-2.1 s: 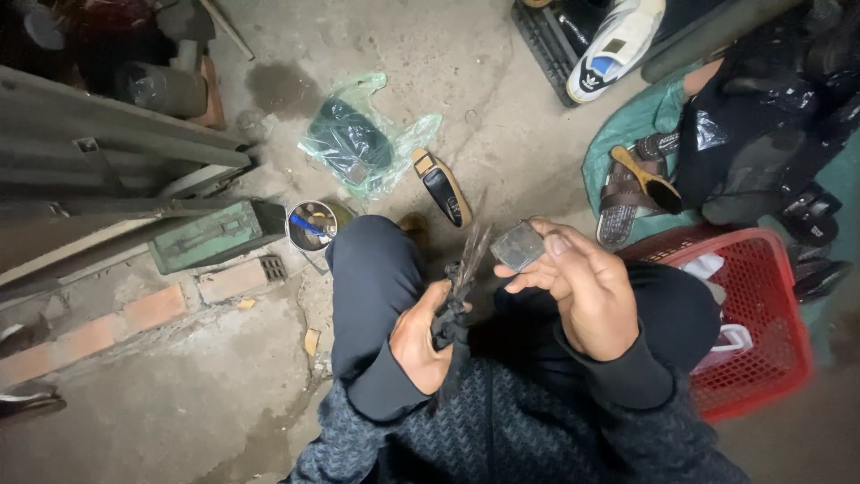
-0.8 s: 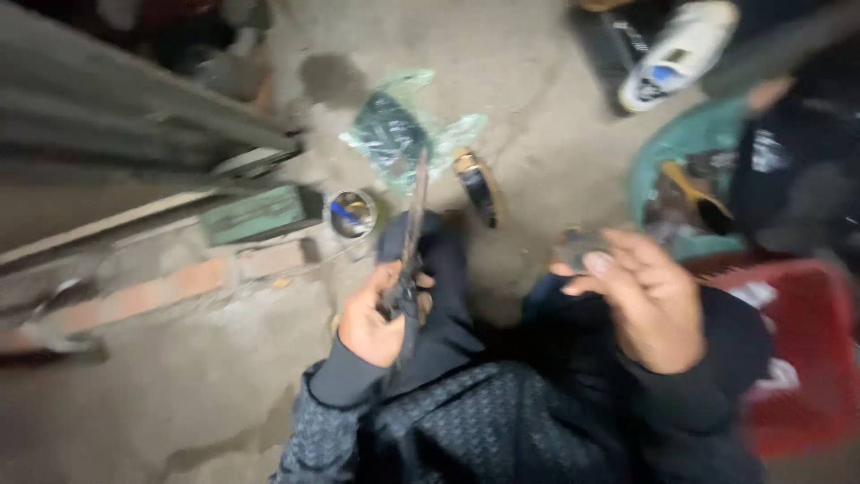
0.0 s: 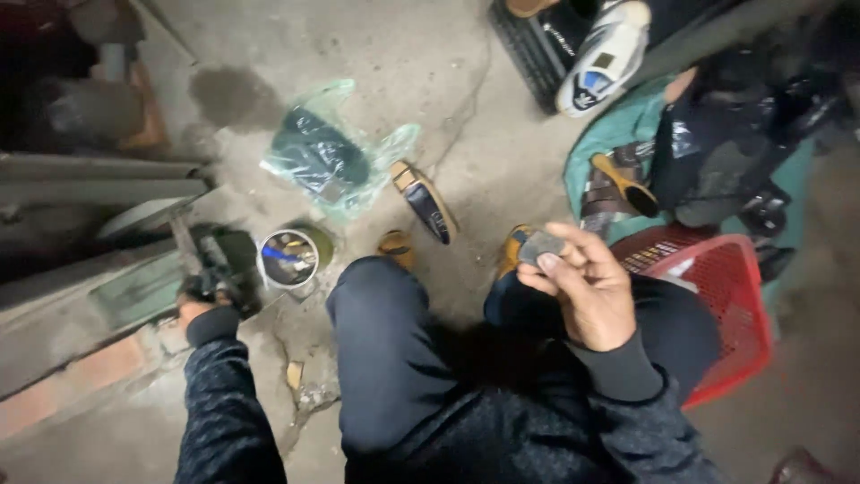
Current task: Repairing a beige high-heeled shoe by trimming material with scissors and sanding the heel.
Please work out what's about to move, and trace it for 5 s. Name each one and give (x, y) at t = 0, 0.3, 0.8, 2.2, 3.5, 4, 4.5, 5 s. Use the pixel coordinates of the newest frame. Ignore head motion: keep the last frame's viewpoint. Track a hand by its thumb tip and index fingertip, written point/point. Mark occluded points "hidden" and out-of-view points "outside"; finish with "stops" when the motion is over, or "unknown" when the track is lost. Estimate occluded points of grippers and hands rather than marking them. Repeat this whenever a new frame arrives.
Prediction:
dark gray rubber heel piece: (540, 249) (538, 236) (543, 229) (595, 236) (657, 322) (637, 369) (647, 393) (634, 355)
beige heeled shoe: (425, 202) (425, 202) (425, 202) (413, 210) (508, 367) (599, 411) (571, 392) (597, 422)
left hand: (224, 288)/(206, 292) (217, 290)/(198, 296) (208, 291)/(189, 290) (425, 260)/(426, 240) (521, 386)/(462, 302) (607, 444)/(576, 375) (582, 435)/(556, 372) (593, 414)/(581, 360)
right hand: (547, 261)/(557, 230) (545, 248)/(549, 228) (554, 246)/(552, 222) (626, 230)/(606, 234) (700, 355)/(664, 288) (646, 405)/(661, 351) (647, 429)/(667, 393) (646, 386)/(651, 351)

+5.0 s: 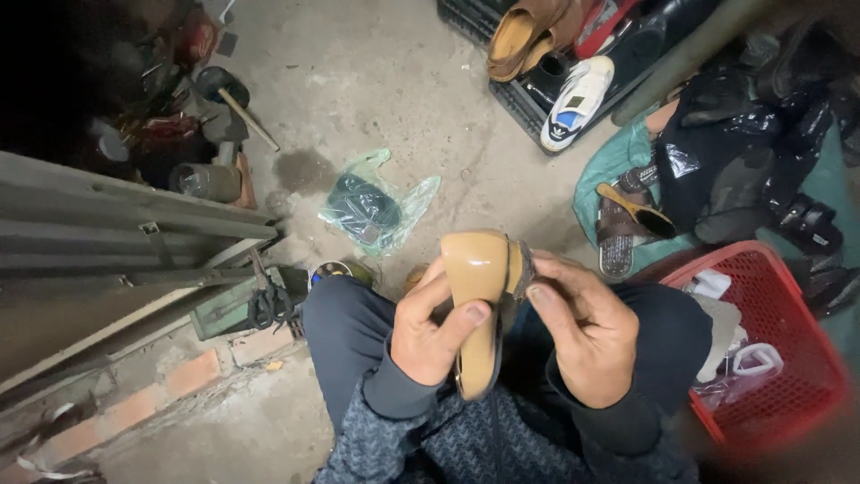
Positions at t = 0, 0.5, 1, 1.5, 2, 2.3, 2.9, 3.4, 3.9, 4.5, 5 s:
dark gray rubber heel piece: (524, 269) (523, 268) (528, 280) (541, 307) (533, 312) (519, 306) (510, 286) (516, 267) (532, 268) (535, 260) (547, 262)
beige heeled shoe: (478, 302) (475, 303) (490, 307) (477, 323) (467, 328) (469, 320) (472, 303) (473, 304) (484, 327) (523, 308) (554, 308)
left hand: (483, 304)/(489, 279) (486, 309)/(486, 288) (507, 329)/(493, 322) (528, 359)/(517, 359) (520, 365)/(514, 364) (502, 358)/(490, 349) (486, 334)/(476, 321) (483, 306)/(484, 287) (486, 305)/(496, 268) (532, 351)/(512, 324) (538, 327)/(542, 323)
right hand: (537, 293)/(537, 265) (538, 284)/(534, 264) (558, 295)/(545, 281) (572, 320)/(559, 306) (561, 325)/(550, 310) (549, 321)/(536, 303) (538, 293)/(521, 283) (529, 294)/(526, 261) (541, 289)/(536, 262) (526, 346)/(539, 259) (556, 332)/(553, 279)

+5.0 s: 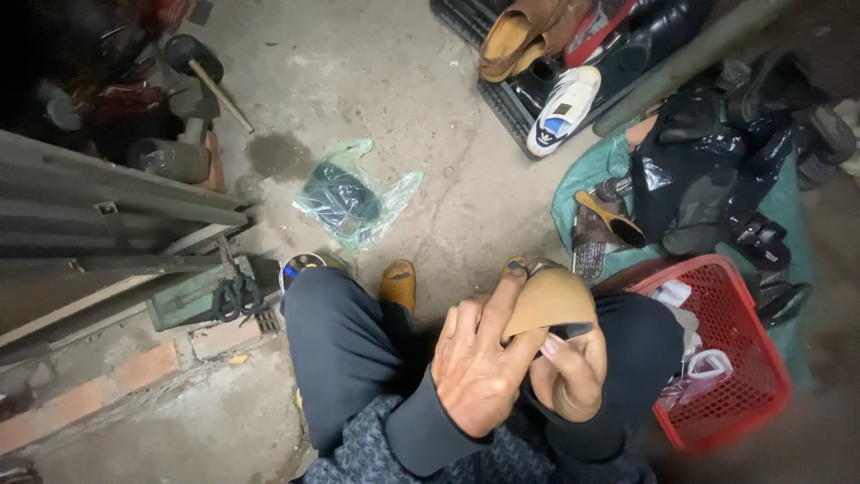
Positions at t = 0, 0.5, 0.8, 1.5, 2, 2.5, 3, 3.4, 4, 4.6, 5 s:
dark gray rubber heel piece: (543, 266) (556, 277) (559, 288) (522, 337) (519, 328) (528, 312) (529, 298) (530, 288) (557, 266) (533, 239) (522, 238)
beige heeled shoe: (548, 312) (564, 322) (570, 338) (524, 389) (522, 382) (533, 361) (535, 350) (538, 341) (556, 332) (527, 300) (520, 282)
left hand: (533, 331)/(536, 326) (539, 351)/(555, 342) (498, 366)/(511, 337) (489, 344)/(496, 327) (486, 337)/(489, 318) (497, 334)/(498, 315) (505, 322)/(503, 307) (500, 311)/(508, 289) (458, 302)/(469, 291) (280, 329)/(277, 328) (298, 296)/(287, 299)
right hand: (549, 336)/(547, 283) (552, 314)/(561, 264) (594, 340)/(570, 262) (511, 392)/(543, 315) (508, 388)/(549, 306) (541, 383)/(551, 296) (545, 349)/(549, 283) (571, 358)/(553, 267) (585, 305)/(563, 254) (540, 269)/(532, 243) (526, 269)/(514, 247)

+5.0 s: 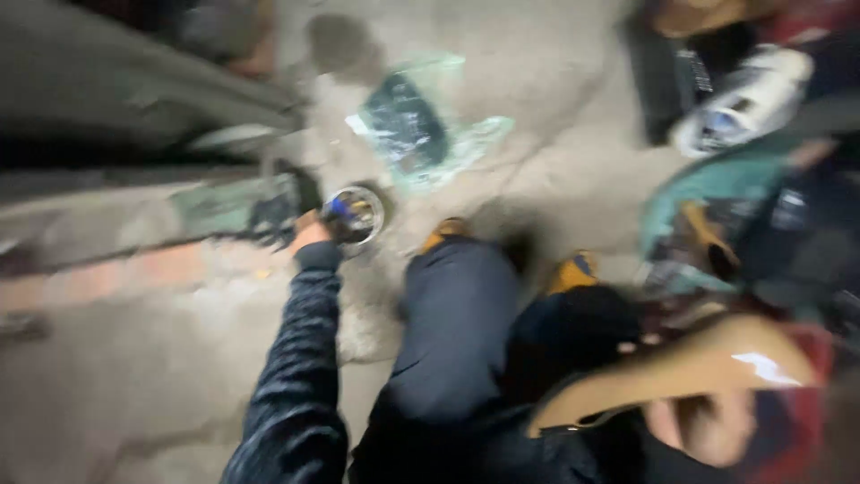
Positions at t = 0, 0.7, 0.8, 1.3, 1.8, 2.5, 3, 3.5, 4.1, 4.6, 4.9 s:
dark gray rubber heel piece: (704, 320) (696, 321) (713, 336) (750, 437) (772, 476) (771, 481) (781, 481) (752, 448) (769, 455) (702, 401) (727, 431)
beige heeled shoe: (679, 372) (681, 389) (693, 404) outside outside outside outside outside outside (701, 468) outside
thin blue-tipped pen refill: hidden (319, 216) (351, 251) outside outside outside outside outside outside outside outside
left hand: (336, 226)/(322, 225) (327, 246)/(327, 231) (340, 253)/(348, 241) outside outside outside outside outside outside outside outside
right hand: (703, 369)/(674, 316) (741, 394)/(702, 296) (762, 429)/(716, 310) outside/(742, 395) outside/(768, 430) outside/(775, 442) outside/(784, 442) outside/(759, 421) outside/(786, 431) (751, 453)/(731, 390) outside/(748, 409)

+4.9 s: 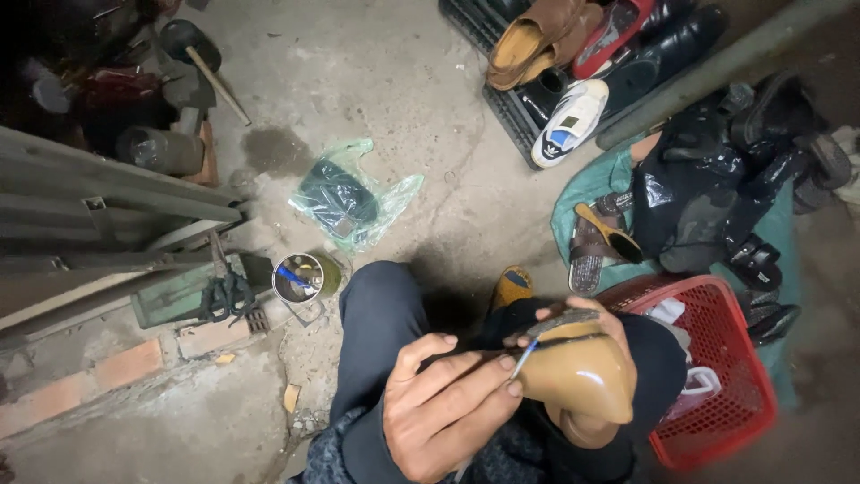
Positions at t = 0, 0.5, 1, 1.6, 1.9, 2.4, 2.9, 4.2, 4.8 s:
dark gray rubber heel piece: (563, 320) (500, 324) (512, 318) (513, 317) (514, 312) (520, 311) (521, 304) (513, 271) (511, 279)
beige heeled shoe: (575, 374) (502, 374) (545, 367) (546, 364) (540, 360) (543, 365) (520, 346) (364, 322) (400, 340)
thin blue-tipped pen refill: (520, 366) (451, 350) (521, 352) (521, 345) (510, 333) (474, 318) (441, 304) hidden hidden
left hand: (508, 404)/(519, 393) (445, 391)/(444, 370) (519, 380)/(520, 360) (526, 378)/(521, 367) (522, 367)/(514, 362) (533, 359)/(524, 351) (430, 325)/(432, 317) (346, 313)/(354, 302) (383, 330)/(376, 316)
right hand: (618, 375)/(584, 304) (505, 372)/(539, 294) (509, 356)/(540, 287) (516, 355)/(537, 288) (518, 349)/(539, 281) (512, 345)/(536, 282) (524, 364)/(565, 271) (589, 298)/(530, 259) (591, 306)/(526, 263)

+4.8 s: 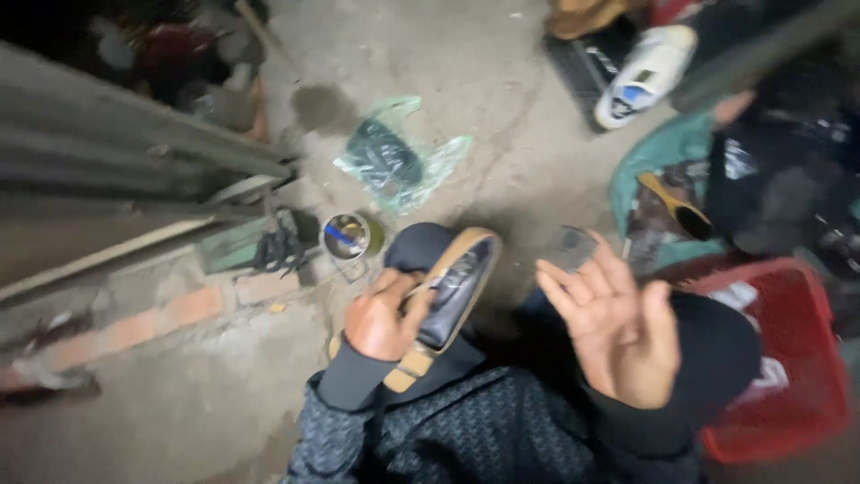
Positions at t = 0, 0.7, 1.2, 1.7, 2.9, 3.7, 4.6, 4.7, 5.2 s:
black-handled scissors: (275, 239) (275, 239) (275, 239) (275, 239) (275, 239) (281, 234) (279, 249) (278, 255) (366, 272)
dark gray rubber heel piece: (570, 249) (538, 254) (511, 311) (480, 320) (508, 240) (483, 191) (482, 161) (479, 161) (478, 186)
beige heeled shoe: (443, 304) (471, 312) (472, 304) (447, 291) (530, 203) (518, 242) stops
left hand: (428, 293)/(421, 279) (305, 257)/(310, 269) (348, 253)/(334, 238) (337, 267)/(335, 254) (335, 256)/(327, 261) (287, 256)/(275, 256) (287, 272)/(282, 277) (290, 278)/(285, 278) (411, 301)/(392, 295)
right hand: (661, 283)/(587, 233) (563, 269)/(546, 252) (520, 306)/(504, 291) (495, 313)/(475, 302) (502, 240)/(502, 229) (489, 193)/(495, 179) (485, 166)/(494, 149) (482, 167)/(491, 149) (489, 193)/(490, 175)

